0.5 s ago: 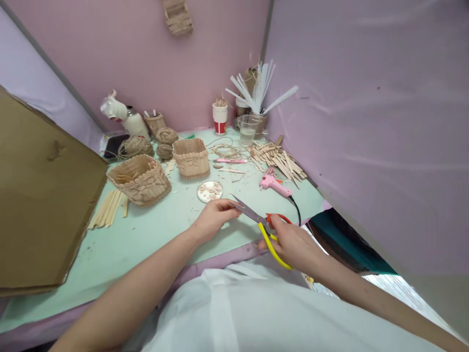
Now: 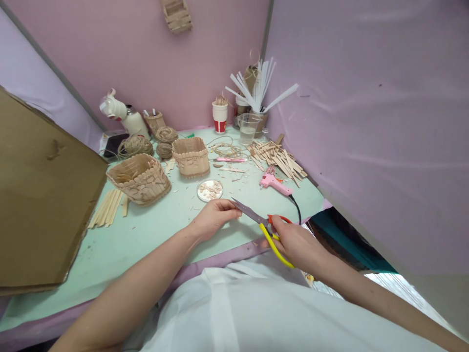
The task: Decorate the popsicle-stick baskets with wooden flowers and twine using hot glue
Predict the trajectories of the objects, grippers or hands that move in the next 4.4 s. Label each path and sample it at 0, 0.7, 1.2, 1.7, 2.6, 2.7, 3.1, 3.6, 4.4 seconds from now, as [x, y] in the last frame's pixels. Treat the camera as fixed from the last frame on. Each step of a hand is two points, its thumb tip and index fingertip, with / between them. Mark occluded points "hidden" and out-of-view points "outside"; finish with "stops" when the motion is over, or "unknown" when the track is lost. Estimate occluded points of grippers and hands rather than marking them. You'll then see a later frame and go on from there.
scissors with yellow and red handles: [264, 224] [279, 197] [273, 193] [272, 189] [273, 189] [277, 187] [263, 204] [242, 210] [228, 208]
small piece of wooden popsicle stick: [240, 209] [242, 209] [249, 219] [249, 213] [247, 216] [245, 213] [238, 202] [223, 195] [209, 195]
left hand: [243, 214]/[244, 213] [244, 212]/[238, 206] [251, 223]/[250, 218] [250, 218]/[248, 219] [251, 215]/[248, 217] [250, 213]/[247, 214] [240, 204]/[239, 204] [225, 196]/[224, 196] [214, 197]/[214, 199]
right hand: [268, 237]/[272, 232] [261, 217]/[273, 215] [250, 212]/[262, 209] [252, 209]/[263, 209] [254, 206]/[264, 207] [257, 205]/[265, 206] [254, 216]/[265, 221] [235, 222]/[251, 225] [222, 223]/[237, 227]

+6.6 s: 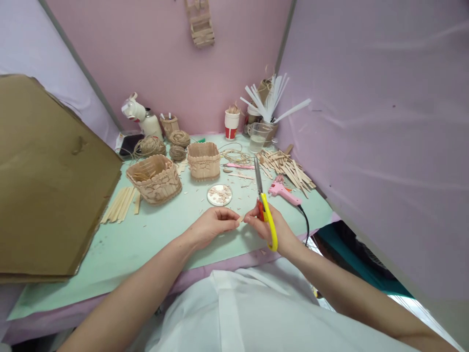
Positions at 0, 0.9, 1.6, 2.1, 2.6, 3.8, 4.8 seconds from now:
scissors with yellow and red handles: [262, 198] [263, 198] [252, 224] [254, 228] [262, 239] [272, 230] [266, 209]
small piece of wooden popsicle stick: [241, 219] [242, 219] [238, 207] [240, 211] [246, 224] [247, 221] [248, 219]
left hand: [243, 223]/[242, 223] [243, 220]/[242, 223] [239, 208]/[238, 209] [242, 212]/[240, 215] [248, 225]/[248, 227] [249, 220]/[247, 222] [249, 220]/[248, 222]
right hand: [245, 216]/[252, 216] [246, 214]/[255, 216] [246, 241]/[256, 242] [250, 241]/[264, 246] [260, 253]/[271, 256] [271, 238]/[279, 255] [255, 226]/[268, 224]

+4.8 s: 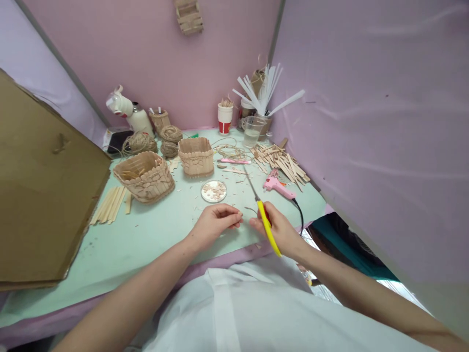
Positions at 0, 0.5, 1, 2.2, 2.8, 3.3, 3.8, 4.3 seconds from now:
scissors with yellow and red handles: [260, 204] [256, 226] [257, 228] [267, 229] [266, 231] [267, 229] [268, 231] [271, 226]
small piece of wooden popsicle stick: [242, 215] [237, 214] [239, 216] [250, 212] [250, 214] [250, 211] [250, 215] [251, 211]
left hand: [243, 216]/[243, 217] [238, 214]/[239, 211] [241, 216]/[244, 215] [251, 214]/[253, 213] [253, 217]/[254, 217] [253, 214]/[252, 213] [251, 217]/[254, 216] [255, 213]/[252, 214]
right hand: [249, 222]/[262, 219] [251, 239]/[260, 230] [252, 242]/[262, 234] [264, 241]/[270, 235] [264, 242]/[271, 239] [262, 243]/[271, 240] [261, 244]/[272, 237] [266, 239]/[276, 253]

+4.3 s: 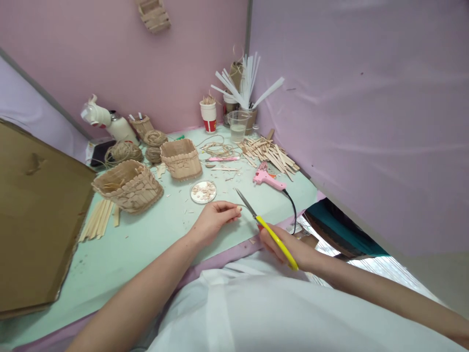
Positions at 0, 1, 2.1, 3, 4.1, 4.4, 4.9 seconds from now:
scissors with yellow and red handles: [261, 221] [259, 228] [260, 224] [264, 212] [255, 220] [255, 220] [257, 218]
left hand: [243, 210]/[242, 211] [242, 215]/[243, 215] [240, 215]/[243, 210] [242, 209]/[241, 208] [236, 205]/[236, 204] stops
right hand: [257, 235]/[268, 247] [256, 241]/[264, 235] [254, 240]/[266, 231] [259, 221]/[270, 230] [251, 233]/[260, 225] [251, 232]/[260, 224] [254, 232]/[264, 236]

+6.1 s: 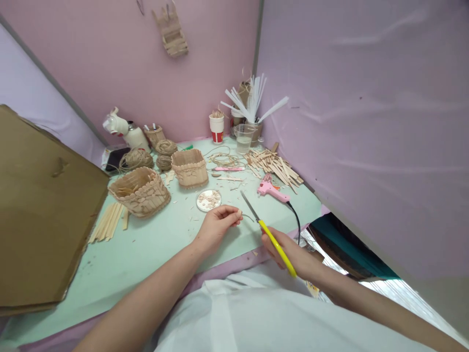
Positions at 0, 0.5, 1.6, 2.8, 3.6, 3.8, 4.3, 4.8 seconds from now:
scissors with yellow and red handles: [262, 224] [247, 176] [237, 176] [233, 184] [241, 180] [240, 179] [234, 179] [227, 213]
small piece of wooden popsicle stick: [240, 213] [224, 203] [220, 202] [221, 200] [219, 199] [222, 202] [215, 199] [210, 201]
left hand: [242, 213]/[241, 214] [227, 203]/[219, 198] [223, 203]/[222, 203] [221, 202]/[220, 201] [221, 198]/[213, 196] [224, 202]/[217, 200] [218, 198]/[218, 203] [212, 197]/[212, 204]
right hand: [260, 236]/[267, 246] [232, 198]/[242, 192] [217, 199]/[228, 197] [225, 201]/[231, 194] [229, 201]/[236, 194] [223, 198]/[234, 193] [221, 197]/[233, 196] [223, 228]/[236, 233]

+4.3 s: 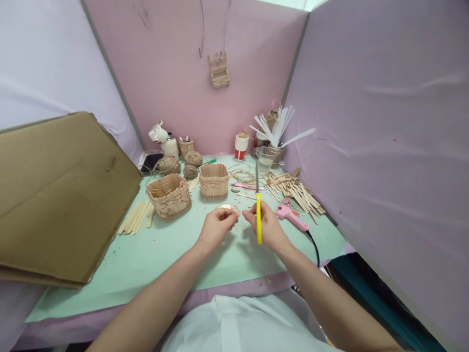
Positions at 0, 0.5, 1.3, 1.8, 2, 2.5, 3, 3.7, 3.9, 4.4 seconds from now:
scissors with yellow and red handles: [258, 198] [248, 230] [243, 232] [241, 232] [242, 233] [273, 222] [270, 227] [262, 221] [270, 220] [287, 214]
small piece of wooden popsicle stick: [237, 213] [232, 214] [226, 218] [225, 218] [225, 217] [220, 211] [225, 215] [247, 245] [244, 241] hidden
left hand: [240, 214]/[239, 219] [235, 211]/[233, 218] [231, 216]/[226, 224] [227, 217]/[223, 221] [227, 218]/[224, 221] [223, 209]/[221, 213] [229, 215]/[226, 216] [247, 247]/[247, 250] [244, 241]/[242, 245] [209, 250]/[212, 250]
right hand: [243, 212]/[254, 213] [244, 244]/[254, 253] [238, 237]/[250, 256] [230, 238]/[249, 256] [229, 238]/[249, 254] [264, 231]/[277, 245] [260, 240]/[271, 247] [249, 242]/[255, 237] [255, 237]/[265, 236] [269, 228]/[282, 233]

